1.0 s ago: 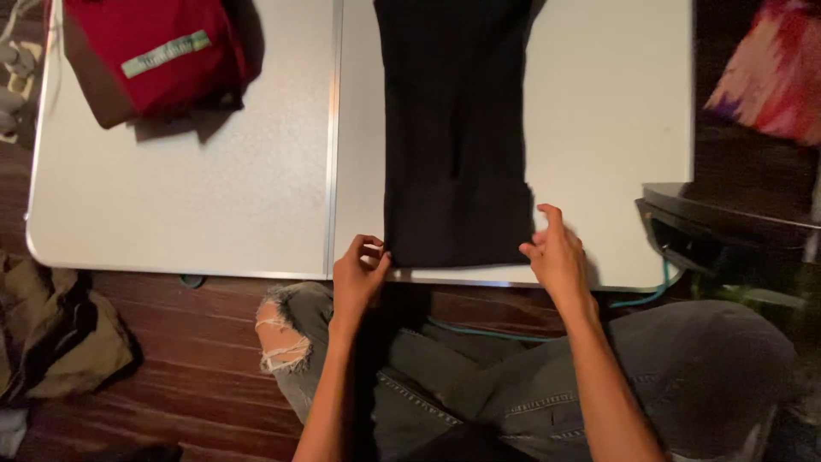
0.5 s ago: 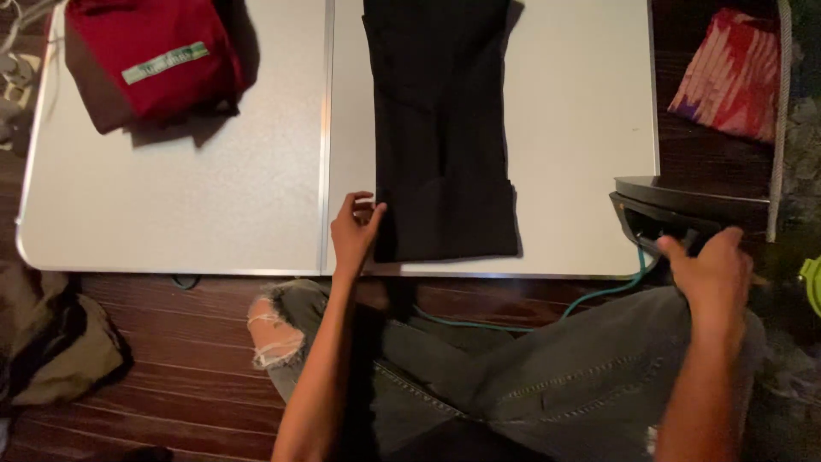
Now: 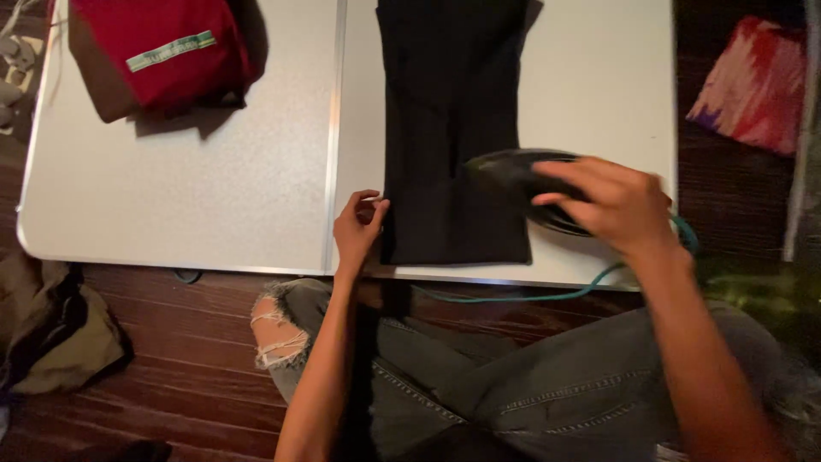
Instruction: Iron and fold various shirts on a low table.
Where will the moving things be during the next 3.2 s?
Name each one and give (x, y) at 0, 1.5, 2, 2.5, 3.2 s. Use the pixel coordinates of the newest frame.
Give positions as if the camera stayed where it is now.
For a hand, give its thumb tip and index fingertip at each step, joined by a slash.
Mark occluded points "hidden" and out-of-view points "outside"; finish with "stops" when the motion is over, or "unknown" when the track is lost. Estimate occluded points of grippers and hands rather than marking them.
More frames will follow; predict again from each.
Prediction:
black clothes iron with teal cord: (554, 190) (469, 226) (501, 225) (506, 223) (627, 201)
left hand: (387, 200)/(378, 194) (386, 196)/(383, 200) (385, 197)/(381, 200) (381, 196)/(378, 198) (410, 260)/(388, 226)
right hand: (542, 202)/(546, 166) (442, 242)/(436, 221) (477, 232)/(475, 210) (481, 228)/(479, 205) (710, 210)/(693, 206)

